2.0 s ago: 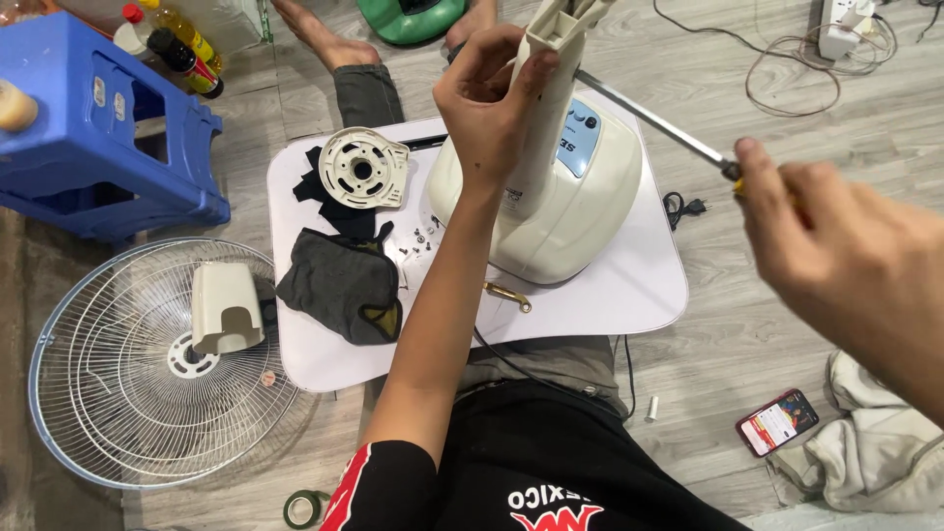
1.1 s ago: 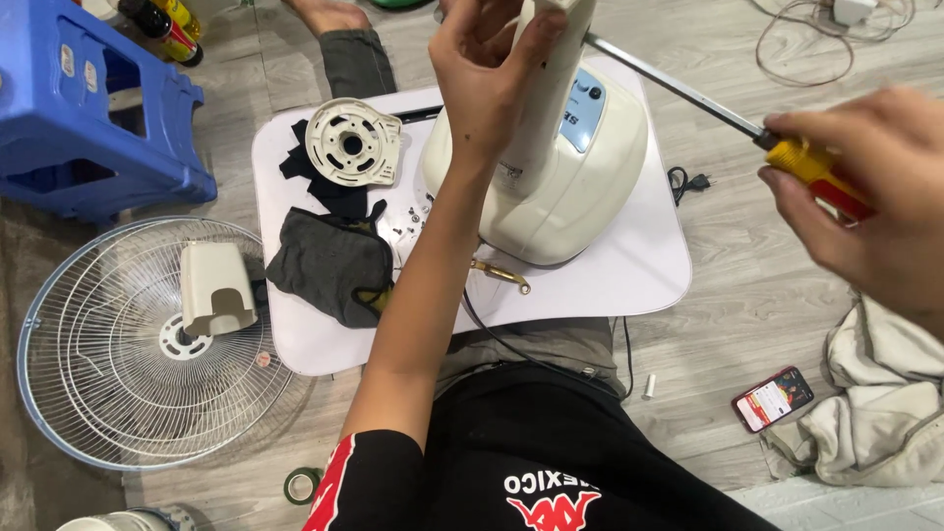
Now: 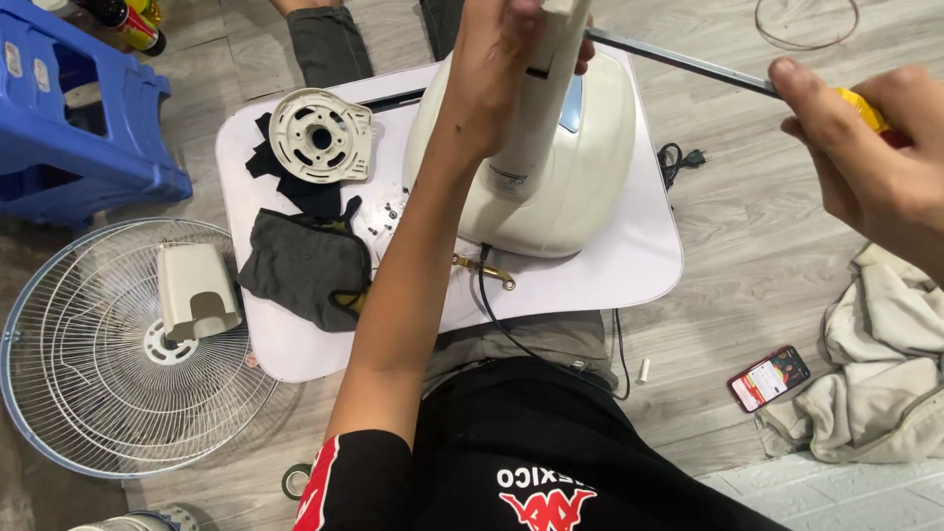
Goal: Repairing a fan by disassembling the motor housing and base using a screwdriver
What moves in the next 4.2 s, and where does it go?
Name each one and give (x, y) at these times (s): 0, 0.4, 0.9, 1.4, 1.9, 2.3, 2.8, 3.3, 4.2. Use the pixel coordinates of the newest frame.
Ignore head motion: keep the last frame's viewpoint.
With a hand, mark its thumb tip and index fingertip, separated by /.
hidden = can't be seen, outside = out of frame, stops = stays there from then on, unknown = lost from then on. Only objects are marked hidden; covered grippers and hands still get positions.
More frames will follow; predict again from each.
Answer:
yellow and red handled screwdriver: (789, 93) (790, 123) (798, 106) (782, 120) (631, 196) (607, 210) stops
left hand: (524, 14)/outside (523, 22)/(579, 1) (515, 34)/outside (530, 35)/outside (583, 29)/outside (558, 97)/outside (574, 31)/outside (524, 85)/(541, 47) (573, 56)/outside
right hand: (805, 111)/(782, 68) (801, 157)/(772, 103) (805, 118)/(817, 65) (796, 153)/(776, 145) (633, 209)/(615, 212) (605, 223)/(591, 228) (599, 228)/(588, 227) stops

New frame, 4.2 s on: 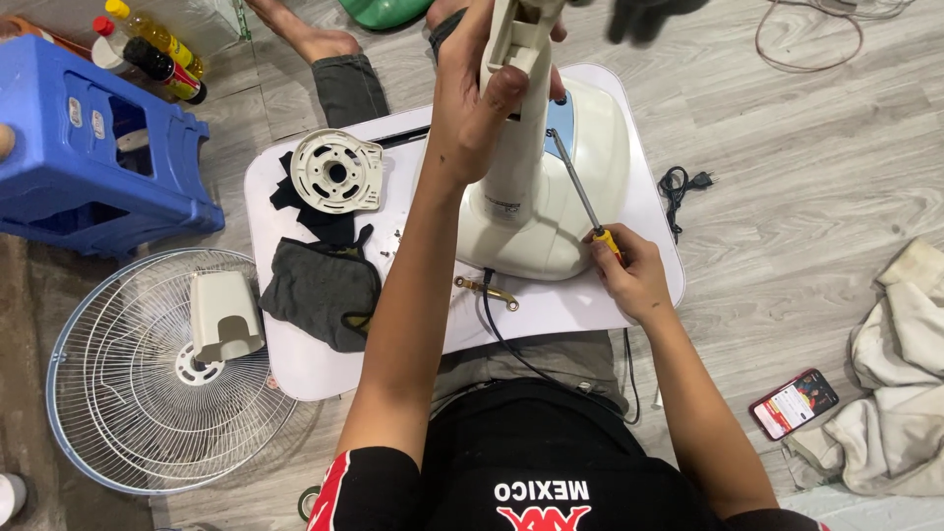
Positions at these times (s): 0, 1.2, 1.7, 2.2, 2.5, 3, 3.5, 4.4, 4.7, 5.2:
yellow and red handled screwdriver: (599, 230) (599, 226) (603, 218) (617, 196) (622, 211) (624, 210) (614, 212) (604, 223) (595, 217) (594, 224)
cream fan base with column: (524, 181) (527, 157) stops
cream plastic motor cover: (226, 314) (226, 314) (226, 314) (203, 320) (63, 447) (100, 391) stops
blue-rimmed wire fan guard: (183, 370) (183, 370) (183, 370) (183, 370) (183, 370) (175, 364) (162, 378) (94, 446) (101, 460) (155, 418)
left hand: (527, 85)/(550, 2) (341, 311)/(302, 273) (295, 330)/(265, 312) (184, 354)/(173, 341) (75, 467)/(82, 463) (195, 458)/(137, 502) (181, 467)/(151, 494) (100, 528)/outside (106, 519)/outside (188, 459)/(135, 489)
right hand: (594, 246)/(584, 245) (595, 234)/(588, 242) (600, 226)/(594, 235) (614, 194)/(609, 204) (613, 184)/(609, 191) (615, 183)/(611, 193) (605, 182)/(601, 191) (595, 191)/(591, 201) (587, 191)/(580, 197) (584, 198)/(581, 199)

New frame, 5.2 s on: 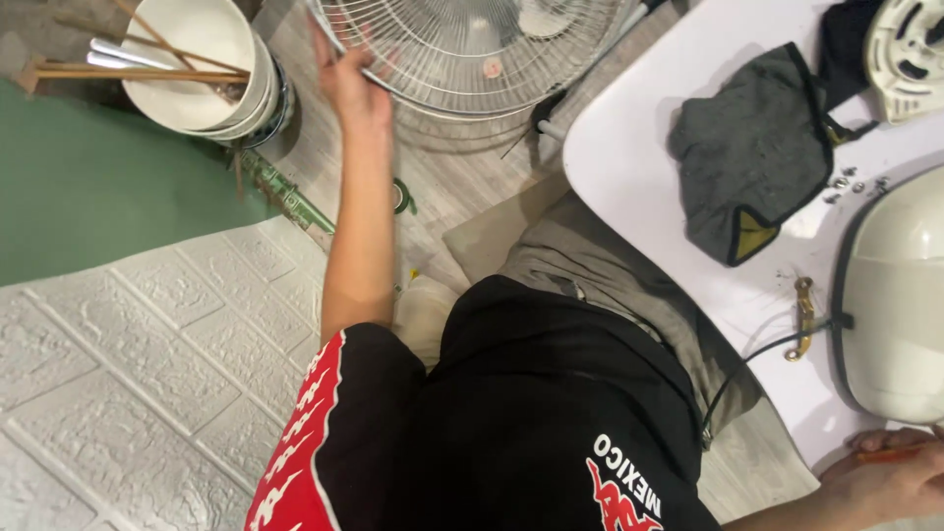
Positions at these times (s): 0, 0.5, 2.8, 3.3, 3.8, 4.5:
yellow and red handled screwdriver: (897, 454) outside hidden (581, 494) (661, 500) (851, 513)
blue-rimmed wire fan guard: (465, 30) (424, 7) stops
left hand: (367, 59)/(307, 13) (413, 78)/(345, 30) (627, 114)/(595, 111) (410, 267)/(405, 259) (444, 319)/(435, 309) (475, 284)/(482, 265)
right hand: (943, 441)/(929, 431) outside unknown

